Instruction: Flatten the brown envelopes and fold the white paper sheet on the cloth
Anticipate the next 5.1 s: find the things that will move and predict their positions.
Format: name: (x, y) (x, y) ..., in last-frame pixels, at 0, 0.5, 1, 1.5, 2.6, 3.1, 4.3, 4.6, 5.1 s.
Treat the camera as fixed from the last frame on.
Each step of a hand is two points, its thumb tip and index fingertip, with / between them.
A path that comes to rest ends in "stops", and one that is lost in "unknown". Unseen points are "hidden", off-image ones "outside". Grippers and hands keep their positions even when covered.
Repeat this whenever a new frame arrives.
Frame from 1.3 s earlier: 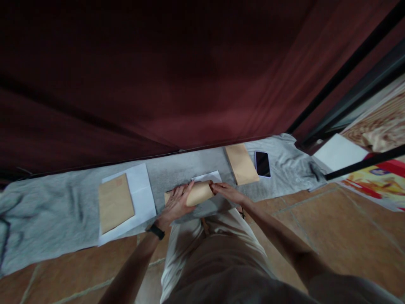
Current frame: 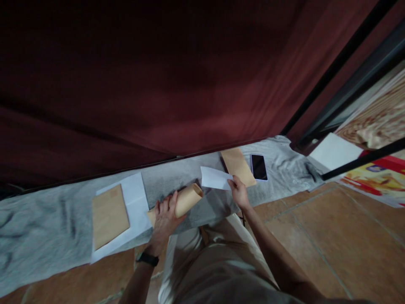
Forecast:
brown envelope: (175, 206) (177, 207) (179, 206) (184, 203) (188, 201) (188, 199) (193, 183) (194, 186) (195, 185)
folded white paper sheet: (217, 178) (215, 191) (211, 190) (207, 188) (210, 190) (211, 189) hidden hidden hidden
left hand: (184, 212)/(176, 193) (184, 214)/(178, 194) (187, 215)/(181, 193) (191, 213)/(185, 190) (195, 210)/(191, 188) (195, 208)/(192, 187) (198, 201)/(196, 199) (204, 203)/(199, 200) (191, 203)/(187, 190)
right hand: (228, 181)/(225, 182) (227, 185)/(225, 189) (222, 189)/(222, 193) (209, 194)/(208, 199) (209, 198)/(211, 193) (209, 197)/(209, 197) unknown

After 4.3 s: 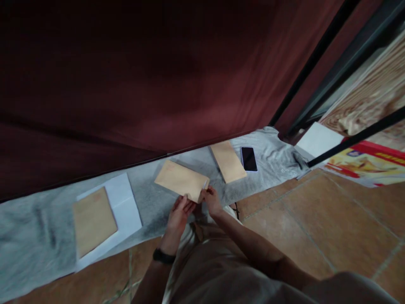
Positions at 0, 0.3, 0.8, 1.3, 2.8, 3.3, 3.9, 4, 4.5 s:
left hand: (187, 197)/(186, 196) (194, 199)/(190, 196) (181, 201)/(177, 188) (179, 209)/(177, 197) (186, 185)/(184, 175) (187, 167)/(188, 159) (192, 175)/(195, 166) (194, 177)/(196, 168) (197, 191)/(200, 182)

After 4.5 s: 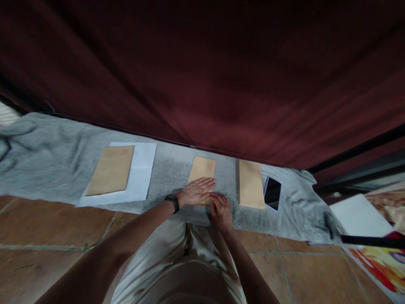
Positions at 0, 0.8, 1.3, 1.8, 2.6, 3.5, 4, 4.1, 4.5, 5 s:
left hand: (209, 194)/(216, 187) (204, 214)/(211, 202) (204, 216)/(211, 203) (203, 217)/(208, 205) (192, 215)/(198, 208) (187, 200)/(189, 199) (186, 204)/(193, 198) (188, 208)/(196, 200) (187, 214)/(194, 199) (189, 213)/(194, 200)
right hand: (213, 203)/(207, 198) (210, 190)/(207, 181) (198, 171)/(198, 162) (190, 184)/(186, 175) (193, 210)/(188, 200) (205, 202)/(201, 202) (205, 203)/(201, 201) (205, 203)/(201, 201) (187, 215)/(190, 200) (196, 216)/(198, 203)

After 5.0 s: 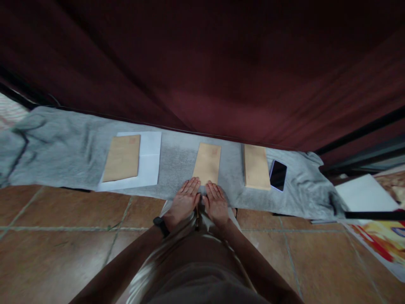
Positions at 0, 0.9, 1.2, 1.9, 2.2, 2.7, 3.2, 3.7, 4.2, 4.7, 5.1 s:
brown envelope: (207, 165) (207, 165) (207, 165) (207, 165) (207, 164) (210, 160) (217, 162) (208, 165) stops
left hand: (198, 195)/(201, 183) (203, 198)/(204, 183) (201, 197)/(201, 183) (196, 193)/(198, 181) (196, 182)/(196, 173) (206, 180)/(205, 175) (214, 184)/(209, 181) (202, 184)/(199, 179) (197, 180)/(196, 176) (210, 162)/(210, 152) (214, 156)/(218, 149)
right hand: (204, 197)/(206, 186) (209, 197)/(210, 185) (209, 197)/(209, 185) (206, 196)/(208, 183) (206, 196)/(208, 183) (209, 187)/(212, 176) (216, 179)/(208, 183) (212, 191)/(207, 188) (208, 194)/(205, 184) stops

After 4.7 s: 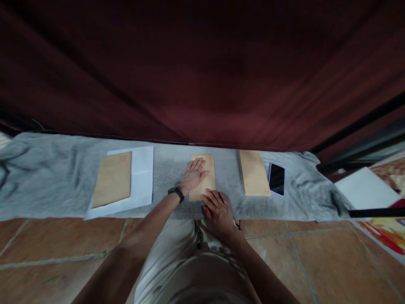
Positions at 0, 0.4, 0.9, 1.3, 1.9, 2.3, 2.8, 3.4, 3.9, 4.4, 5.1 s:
left hand: (206, 173)/(206, 162) (210, 166)/(213, 158) (213, 174)/(217, 166) (214, 182)/(219, 174) (212, 198)/(218, 186) (210, 211)/(215, 195) (205, 220)/(207, 199) (201, 222)/(203, 200) stops
right hand: (205, 208)/(201, 197) (205, 208)/(201, 196) (205, 208)/(201, 196) (205, 208)/(201, 197) (213, 208)/(205, 204) (215, 206)/(208, 205) (209, 208)/(206, 196) (205, 211)/(203, 198) (203, 212)/(201, 198) (207, 205)/(203, 194) (206, 176)/(205, 166)

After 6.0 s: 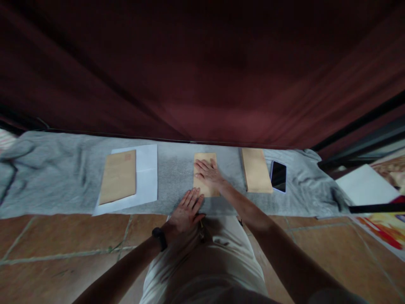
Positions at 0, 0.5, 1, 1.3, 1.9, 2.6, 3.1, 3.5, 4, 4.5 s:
brown envelope: (206, 175) (206, 175) (206, 175) (206, 175) (206, 175) (206, 175) (206, 175) (206, 172) (213, 167) (215, 169)
left hand: (204, 214)/(203, 196) (204, 214)/(203, 197) (201, 205)/(203, 194) (210, 189)/(211, 178) (215, 172)/(214, 161) (212, 189)/(218, 181) (211, 208)/(215, 195) (212, 209)/(216, 195) (203, 189)/(199, 181) (214, 193)/(211, 191)
right hand: (197, 175)/(194, 166) (198, 191)/(193, 182) (204, 211)/(203, 194) (206, 211)/(206, 196) (211, 208)/(205, 198) (213, 208)/(206, 199) (220, 188)/(216, 186) (216, 192)/(215, 189) (220, 192)/(221, 190) (227, 189)/(226, 192)

